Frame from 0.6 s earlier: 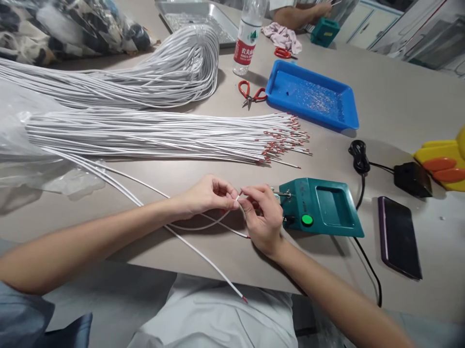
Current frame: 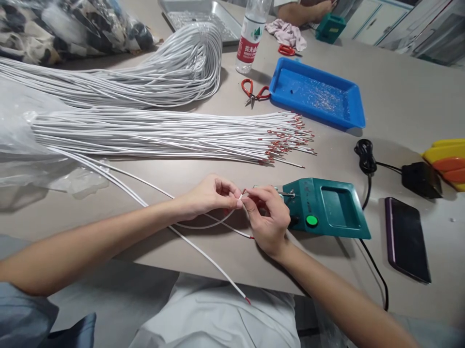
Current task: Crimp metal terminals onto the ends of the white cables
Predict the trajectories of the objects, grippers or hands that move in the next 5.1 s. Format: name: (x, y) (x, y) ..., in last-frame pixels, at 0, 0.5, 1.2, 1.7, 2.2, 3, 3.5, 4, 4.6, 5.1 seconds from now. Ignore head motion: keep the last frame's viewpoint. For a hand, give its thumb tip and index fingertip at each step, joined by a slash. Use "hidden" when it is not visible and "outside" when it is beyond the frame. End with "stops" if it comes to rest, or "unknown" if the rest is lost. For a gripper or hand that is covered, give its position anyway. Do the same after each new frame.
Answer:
left hand: (245, 205)/(239, 203) (245, 206)/(238, 203) (245, 200)/(239, 199) (244, 197)/(239, 201) (243, 198)/(238, 200) (245, 204)/(240, 203) (243, 197)/(240, 200) (245, 201)/(241, 207) (243, 198)/(240, 203) (243, 195)/(240, 202)
right hand: (244, 198)/(244, 193) (249, 202)/(248, 190) (248, 201)/(247, 206) (252, 200)/(248, 182) (252, 202)/(243, 192) (247, 195)/(245, 201) (251, 200)/(249, 204) (248, 198)/(245, 186) (248, 200)/(244, 187) (250, 201)/(244, 195)

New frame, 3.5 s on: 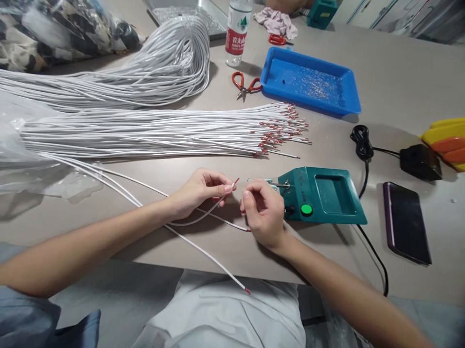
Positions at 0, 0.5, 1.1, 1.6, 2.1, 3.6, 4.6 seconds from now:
white cable with red tip: (195, 221) (195, 224) (195, 222) (195, 221) (196, 224) (202, 208) (194, 229)
left hand: (236, 190)/(234, 194) (238, 194)/(235, 200) (235, 191)/(234, 196) (235, 188)/(234, 195) (237, 194)/(234, 201) (234, 203)/(233, 206) (237, 200)/(233, 203)
right hand: (245, 192)/(242, 197) (241, 191)/(237, 179) (242, 193)/(236, 180) (244, 194)/(237, 188) (238, 192)/(234, 190) (242, 204)/(239, 209) (244, 195)/(236, 193)

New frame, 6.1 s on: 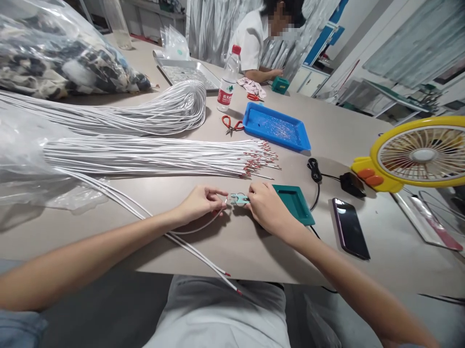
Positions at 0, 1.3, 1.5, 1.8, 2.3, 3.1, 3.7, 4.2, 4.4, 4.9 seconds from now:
white cable with red tip: (196, 230) (190, 236) (185, 231) (193, 238) (205, 240) (201, 249) stops
white cable with red tip: hidden hidden hidden hidden hidden (136, 184) (165, 189) (207, 218) (190, 218) (180, 209)
left hand: (230, 204)/(231, 197) (230, 213)/(236, 204) (234, 254)/(250, 250) (248, 271)/(250, 265) (263, 271)/(261, 267) (165, 173)/(169, 176) (215, 193)/(205, 197) (240, 199)/(246, 200) (236, 194)/(240, 189) (240, 192)/(235, 190)
right hand: (248, 201)/(249, 205) (244, 224)/(232, 223) (234, 235)/(225, 236) (235, 229)/(225, 232) (229, 233)/(222, 232) (230, 221)/(220, 226) (228, 228)/(220, 230) unknown

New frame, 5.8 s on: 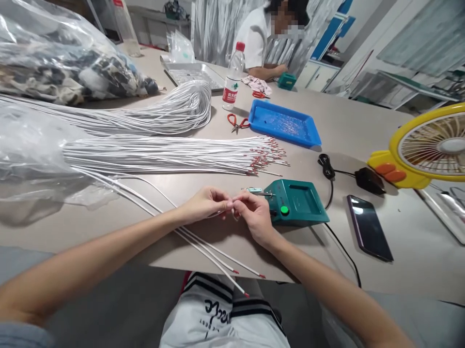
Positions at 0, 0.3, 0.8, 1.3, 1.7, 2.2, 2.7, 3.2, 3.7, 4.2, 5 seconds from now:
white cable with red tip: (173, 203) (171, 198) (175, 199) (174, 201) (191, 216) (205, 222) (206, 221) (205, 220) (206, 216) (209, 218) (206, 220)
right hand: (235, 202)/(233, 204) (247, 198)/(248, 204) (234, 205)/(234, 209) (250, 198)/(249, 201) (238, 203)/(239, 192) (236, 203)/(235, 196) (242, 202)/(240, 201) (237, 200)/(237, 205) (237, 200)/(238, 206) (237, 199)/(235, 203) (237, 200)/(236, 189)

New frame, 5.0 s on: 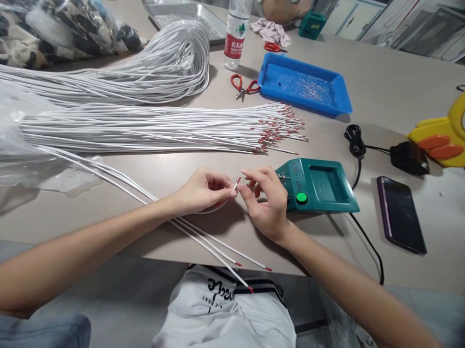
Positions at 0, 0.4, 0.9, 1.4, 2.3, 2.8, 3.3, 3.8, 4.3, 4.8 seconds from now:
white cable with red tip: (202, 212) (201, 212) (202, 212) (202, 212) (179, 207) (195, 210) (201, 211) (199, 211) stops
left hand: (245, 194)/(233, 200) (246, 195)/(233, 200) (245, 194)/(234, 200) (244, 194)/(231, 200) (234, 190)/(232, 197) (239, 192)/(234, 199) (239, 193)/(234, 198) (240, 197)/(237, 200) stops
right hand: (241, 187)/(240, 173) (240, 187)/(237, 179) (241, 188)/(239, 183) (241, 187)/(239, 178) (237, 187)/(240, 183) (240, 189)/(237, 180) (245, 187)/(242, 180) (239, 187)/(244, 175) (247, 189)/(248, 179) (241, 185)/(240, 190)

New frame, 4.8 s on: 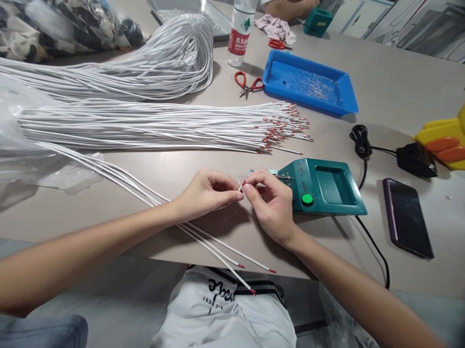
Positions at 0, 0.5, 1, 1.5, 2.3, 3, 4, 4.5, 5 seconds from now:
white cable with red tip: (201, 210) (200, 212) (194, 208) (189, 215) (193, 215) (200, 208) (202, 209) (202, 210) (184, 218)
left hand: (247, 196)/(239, 201) (247, 196)/(243, 205) (228, 187)/(239, 193) (240, 182)/(233, 191) (242, 194)/(237, 201) (241, 184)/(245, 167) (240, 191)/(244, 178) (240, 189)/(243, 175) (240, 192)/(248, 187)
right hand: (245, 185)/(245, 190) (245, 189)/(237, 181) (242, 189)/(244, 196) (247, 180)/(246, 170) (247, 183)/(245, 191) (270, 181)/(275, 173) (263, 183)/(264, 184) (291, 163)/(277, 157) (247, 202)/(236, 204)

